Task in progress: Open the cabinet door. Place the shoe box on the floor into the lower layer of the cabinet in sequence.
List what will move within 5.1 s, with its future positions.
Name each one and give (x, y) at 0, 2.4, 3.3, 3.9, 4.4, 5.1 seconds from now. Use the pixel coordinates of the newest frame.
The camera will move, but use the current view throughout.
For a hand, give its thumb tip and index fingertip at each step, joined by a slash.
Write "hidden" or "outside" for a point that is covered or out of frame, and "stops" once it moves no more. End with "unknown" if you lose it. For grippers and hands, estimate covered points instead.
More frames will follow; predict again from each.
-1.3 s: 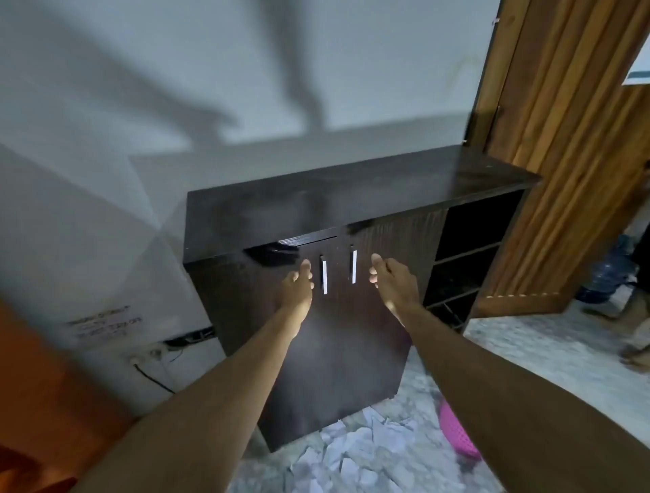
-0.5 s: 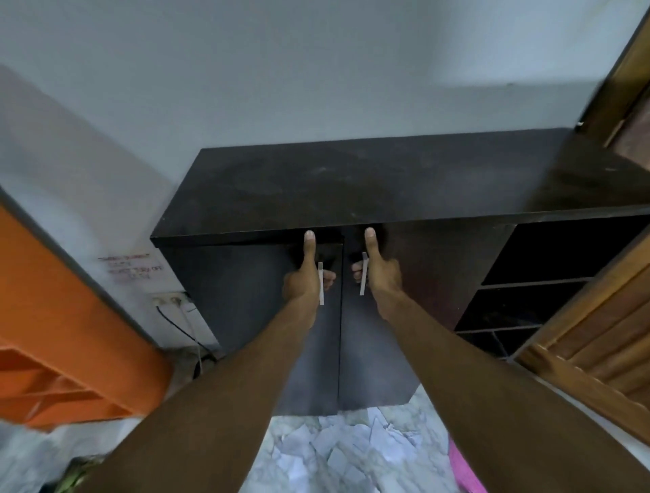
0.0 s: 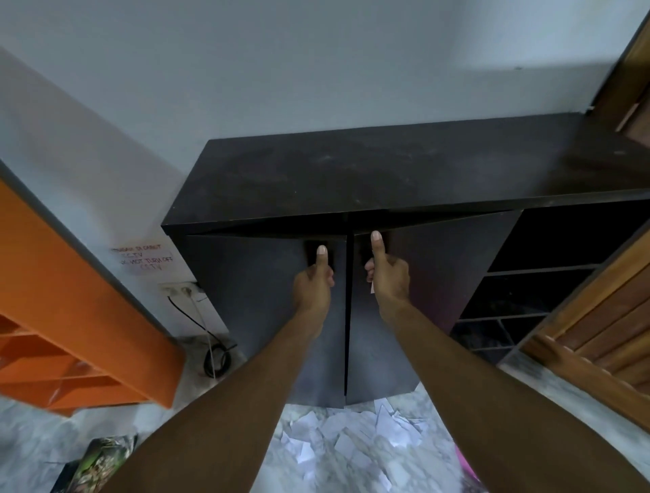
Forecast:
dark cabinet door: (276, 310) (202, 349) (232, 410) stops
dark cabinet door: (416, 300) (513, 373) (476, 393) stops
left hand: (321, 248)/(334, 279) (84, 423)/(98, 420) outside outside outside outside
right hand: (375, 233)/(364, 270) (640, 369)/(621, 378) outside outside outside outside

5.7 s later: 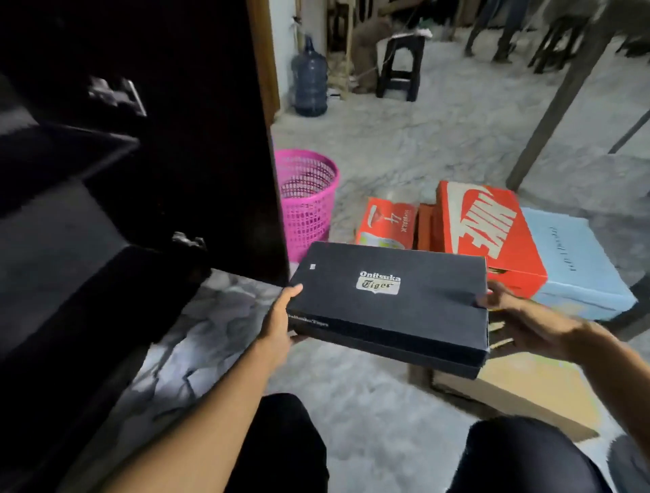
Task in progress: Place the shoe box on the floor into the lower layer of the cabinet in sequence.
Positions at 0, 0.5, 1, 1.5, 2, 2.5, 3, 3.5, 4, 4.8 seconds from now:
dark Onitsuka Tiger shoe box: (388, 303) (197, 328) (84, 338) (38, 370) (28, 376) (37, 415) stops
tan cardboard shoe box: (528, 388) (528, 388) (528, 388) (528, 388) (528, 388) (528, 388) (528, 388) (504, 359) (397, 338) (92, 295)
left hand: (304, 291)/(308, 296) (109, 351)/(130, 355) (10, 408)/(26, 414) outside (28, 440)/(33, 446) (158, 331)/(163, 329) (346, 310)/(353, 309) (456, 344)/(430, 338) (340, 331)/(340, 338) (24, 357)/(18, 374)

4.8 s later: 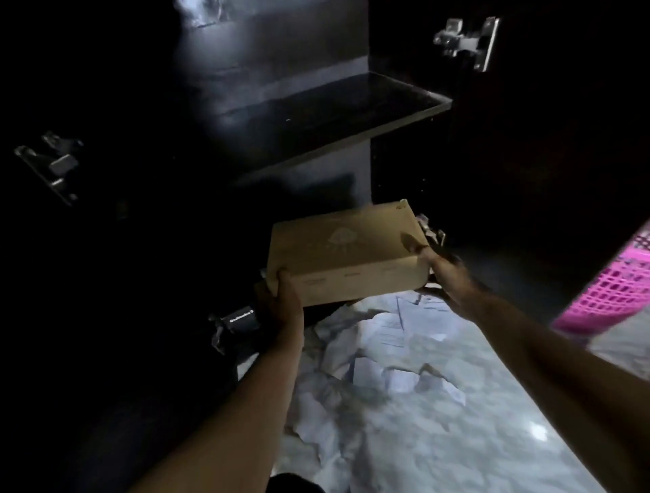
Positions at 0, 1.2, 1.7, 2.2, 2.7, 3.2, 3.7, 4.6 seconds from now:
tan cardboard shoe box: (345, 252) (251, 258) (259, 280) stops
black Foamies shoe box: hidden hidden hidden hidden hidden outside (378, 271) (241, 229)
left hand: (281, 272)/(272, 279) (278, 277)/(261, 257) (430, 344)/(430, 330) outside outside (544, 473)/(501, 418) (339, 278)/(298, 261) (252, 238)/(225, 223)
right hand: (409, 245)/(405, 245) (327, 238)/(333, 243) (499, 346)/(489, 349) outside outside outside (471, 287)/(483, 277) (283, 207)/(301, 204)

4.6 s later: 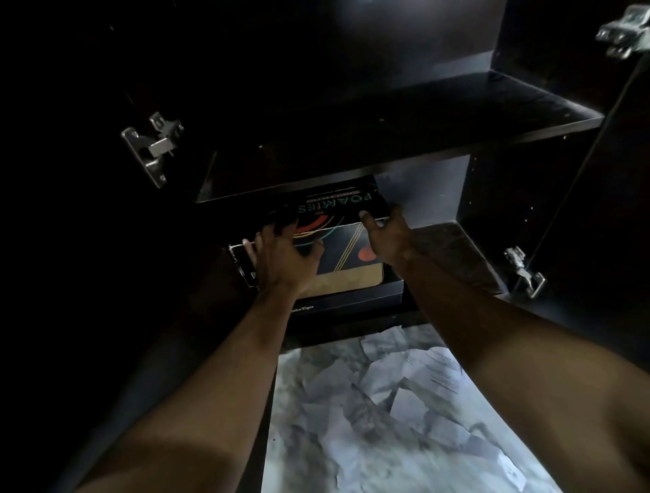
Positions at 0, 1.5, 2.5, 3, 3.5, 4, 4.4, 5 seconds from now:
black Foamies shoe box: (310, 229) hidden hidden hidden (300, 238) stops
red GoWalk 4 shoe box: outside outside outside outside (625, 484) (481, 309) (445, 265) (423, 248)
left hand: (319, 240)/(296, 218) outside outside outside (478, 380)/(506, 419) (487, 357)/(460, 342) (437, 291)/(430, 316) (418, 275)/(421, 285)
right hand: (358, 212)/(378, 211) outside outside outside outside (530, 335)/(536, 359) (477, 287)/(479, 299) (445, 264)/(455, 273)

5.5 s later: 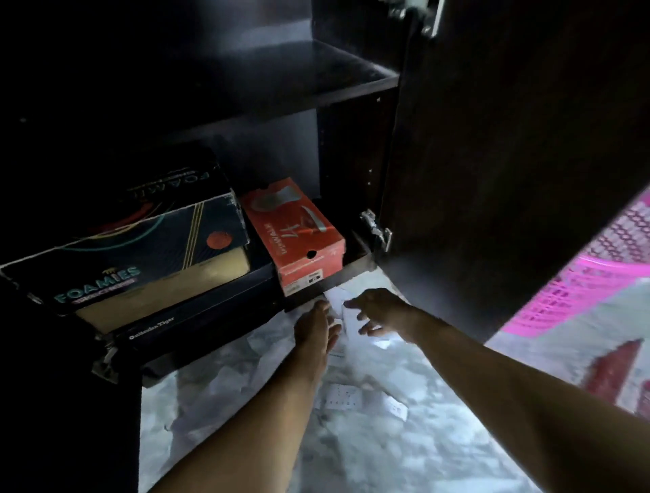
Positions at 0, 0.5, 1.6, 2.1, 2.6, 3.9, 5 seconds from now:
white Skechers shoe box: (620, 376) (620, 376) (613, 435) (522, 472) (378, 290) (273, 198) hidden
left hand: (324, 303)/(333, 310) (500, 419)/(501, 432) (563, 457)/(521, 447) (436, 417)/(411, 407) (307, 267)/(293, 274) (257, 224)/(262, 255) outside
right hand: (345, 303)/(354, 312) (587, 454)/(578, 455) outside outside (448, 341)/(438, 336) (290, 217)/(311, 231) unknown

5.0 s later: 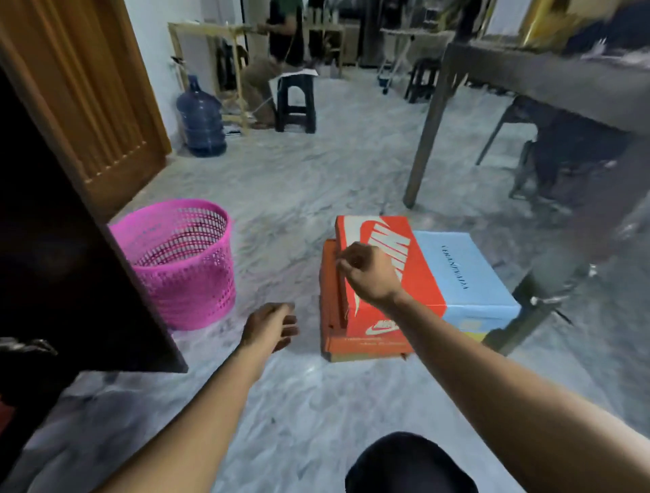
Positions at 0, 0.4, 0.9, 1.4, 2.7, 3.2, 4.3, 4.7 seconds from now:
red Nike shoe box: (386, 269) (381, 272) (342, 270) (265, 293) hidden hidden hidden hidden
left hand: (293, 309)/(295, 314) (367, 277)/(351, 289) (298, 296)/(291, 291) (106, 302)/(124, 315) unknown
right hand: (340, 265)/(338, 269) (421, 292)/(429, 310) (380, 303)/(397, 308) (343, 253)/(331, 256) outside outside outside (172, 345)/(170, 336)

